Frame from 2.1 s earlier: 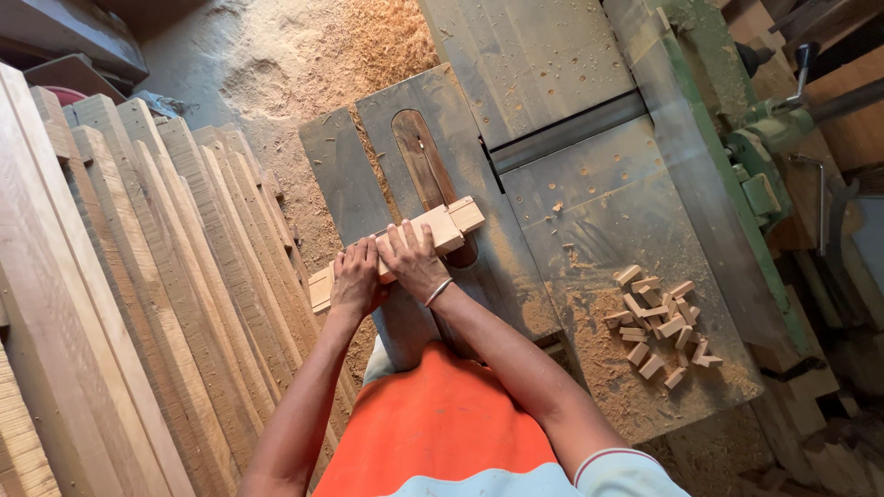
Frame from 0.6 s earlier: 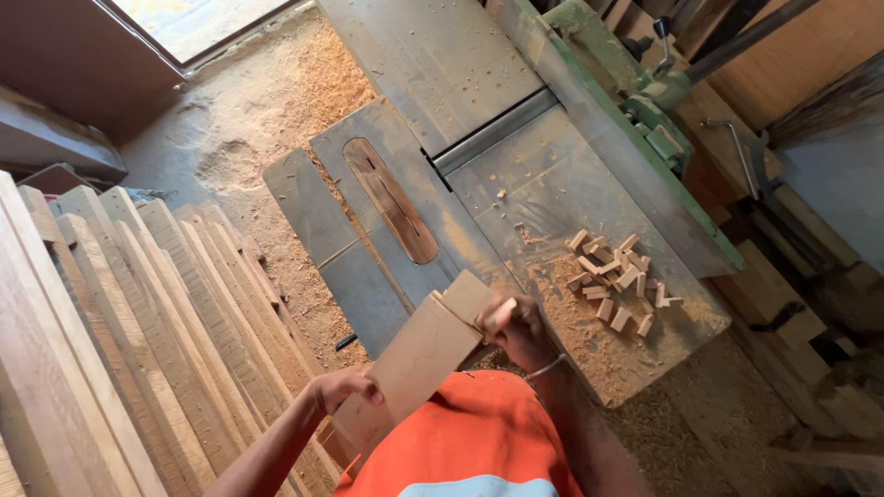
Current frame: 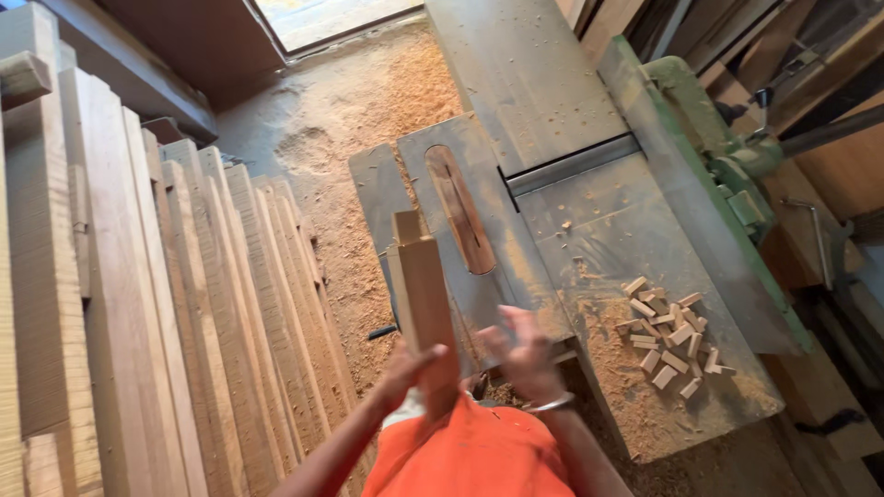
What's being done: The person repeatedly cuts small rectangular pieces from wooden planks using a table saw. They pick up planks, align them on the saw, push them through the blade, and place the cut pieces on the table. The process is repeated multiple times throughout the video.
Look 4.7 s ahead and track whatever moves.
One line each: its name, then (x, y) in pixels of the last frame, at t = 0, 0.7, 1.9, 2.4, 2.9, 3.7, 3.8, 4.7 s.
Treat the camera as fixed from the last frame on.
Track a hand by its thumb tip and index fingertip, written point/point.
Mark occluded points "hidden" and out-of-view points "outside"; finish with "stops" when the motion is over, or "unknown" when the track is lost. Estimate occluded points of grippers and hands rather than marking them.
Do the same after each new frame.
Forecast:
pale wooden plank with tenons: (424, 315) (409, 313) (425, 277) (426, 275) (425, 269) (421, 257) (421, 257) (439, 345)
left hand: (444, 355)/(442, 360) (384, 362)/(374, 307) (401, 315)/(399, 257) (402, 313)/(401, 255) (402, 306)/(399, 249) (398, 294)/(396, 237) (399, 296)/(397, 240) (386, 371)/(426, 356)
right hand: (487, 334)/(506, 310) (404, 332)/(388, 293) (420, 276)/(407, 258) (423, 277)/(409, 258) (423, 272)/(407, 253) (417, 259)/(401, 240) (418, 260)/(403, 241) (547, 291)/(511, 289)

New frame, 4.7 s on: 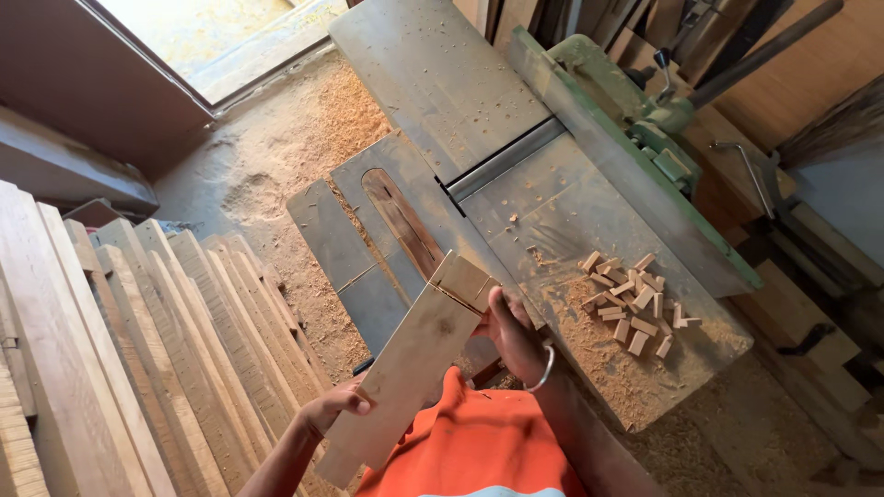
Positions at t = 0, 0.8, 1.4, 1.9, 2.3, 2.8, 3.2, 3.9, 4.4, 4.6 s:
pale wooden plank with tenons: (407, 369) (418, 388) (393, 368) (403, 353) (398, 323) (387, 299) (387, 300) (388, 298) (382, 290) (381, 288)
left hand: (360, 409)/(401, 381) (380, 424)/(411, 396) (369, 382)/(396, 372) (398, 367)/(395, 371) (396, 361)/(390, 309) (378, 342)/(378, 285) (381, 342)/(379, 285) (383, 340)/(378, 283) (374, 333)/(375, 274) (372, 332)/(372, 272)
right hand: (499, 289)/(466, 295) (547, 289)/(528, 305) (430, 371)/(406, 343) (413, 356)/(406, 331) (406, 327)/(397, 306) (394, 304)/(384, 285) (394, 305)/(384, 285) (393, 303)/(383, 284) (388, 295)/(378, 276) (386, 291)/(376, 273)

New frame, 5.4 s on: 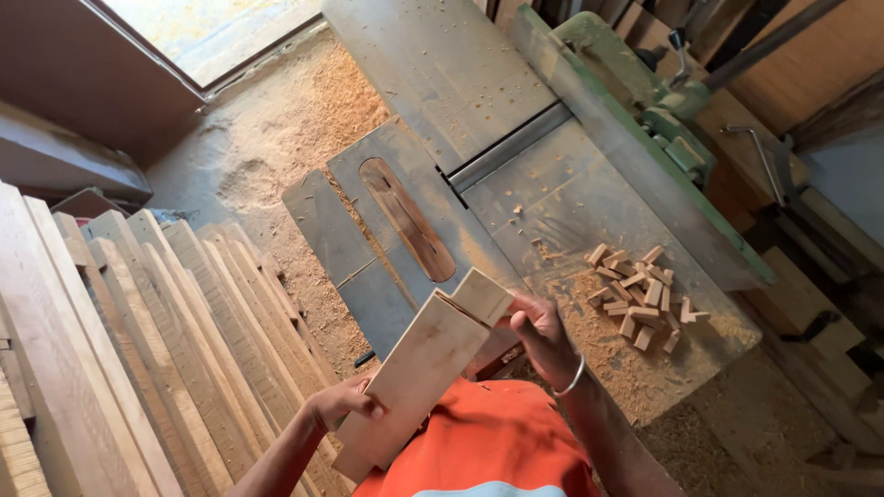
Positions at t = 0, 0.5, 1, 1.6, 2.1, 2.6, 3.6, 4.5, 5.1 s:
pale wooden plank with tenons: (421, 376) (422, 384) (375, 374) outside outside outside outside hidden hidden
reddish wooden plank with tenons: hidden hidden hidden outside outside outside outside (406, 344) (392, 302)
left hand: (375, 413)/(407, 380) (377, 415)/(408, 389) (364, 411)/(399, 391) outside outside outside outside (418, 358)/(398, 307) (402, 309)/(386, 267)
right hand: (516, 315)/(492, 303) (524, 310)/(519, 323) (579, 290)/(601, 277) outside outside outside outside (412, 332)/(398, 306) (397, 292)/(387, 266)

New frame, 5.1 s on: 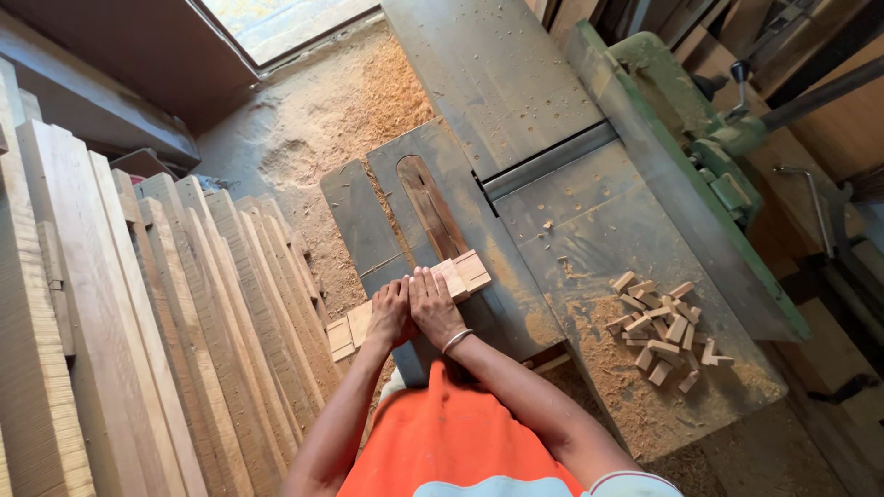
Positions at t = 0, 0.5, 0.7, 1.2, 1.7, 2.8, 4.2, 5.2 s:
reddish wooden plank with tenons: (409, 305) (408, 284) (408, 282) (407, 279) (404, 275) (422, 381) (434, 349) (426, 379)
left hand: (418, 314)/(408, 270) (419, 297)/(406, 251) (418, 298)/(406, 251) (416, 299)/(403, 247) (414, 294)/(402, 242) (388, 393)/(435, 376) (442, 377)/(455, 317) (419, 369)/(455, 374)
right hand: (415, 296)/(410, 269) (414, 278)/(409, 251) (414, 276)/(408, 250) (413, 272)/(405, 246) (410, 266)/(403, 239) (512, 364)/(485, 333) (529, 363)/(538, 363) (537, 322)/(540, 316)

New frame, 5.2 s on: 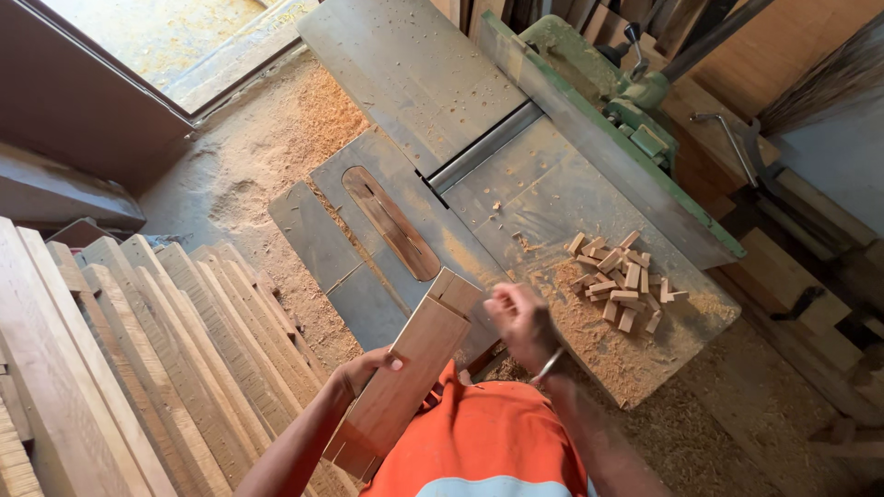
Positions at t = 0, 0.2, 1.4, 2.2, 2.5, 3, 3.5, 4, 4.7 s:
reddish wooden plank with tenons: (403, 376) (406, 371) (396, 375) (393, 315) (378, 296) (375, 293) (369, 287) (363, 279) (396, 361)
left hand: (395, 367)/(434, 365) (391, 363)/(430, 367) (403, 339)/(422, 336) (390, 357)/(372, 300) (375, 338)/(358, 279) (368, 336)/(353, 277) (363, 330)/(348, 271) (361, 318)/(344, 261) (371, 384)/(389, 357)
right hand: (500, 297)/(503, 292) (467, 307)/(459, 312) (408, 372)/(371, 342) (388, 312)/(375, 295) (374, 291)/(360, 276) (370, 290)/(356, 274) (364, 284)/(351, 268) (357, 276)/(344, 260) (472, 285)/(486, 268)

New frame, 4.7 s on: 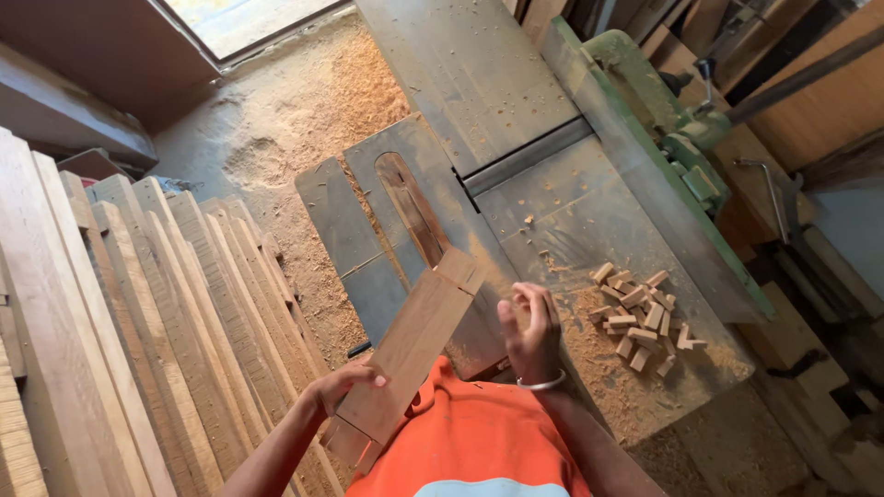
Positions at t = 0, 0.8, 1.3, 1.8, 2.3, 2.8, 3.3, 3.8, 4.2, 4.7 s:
reddish wooden plank with tenons: (405, 359) (425, 378) (411, 347) (409, 370) (411, 374) (417, 314) (401, 327) (407, 328) (395, 298) (389, 284)
left hand: (378, 380)/(397, 352) (391, 400)/(409, 384) (411, 375)/(422, 321) (395, 395)/(407, 366) (384, 395)/(407, 374) (412, 364)/(419, 335) (386, 391)/(382, 365) (408, 355)/(389, 303) (392, 332)/(379, 274) (385, 317)/(373, 259)
right hand: (502, 301)/(516, 285) (510, 310)/(521, 334) (555, 330)/(535, 341) (522, 333)/(509, 309) (569, 300)/(566, 305) (445, 349)/(457, 317) (420, 346)/(405, 293) (401, 333)/(391, 304) (390, 298)/(380, 272) (380, 289)/(375, 259)

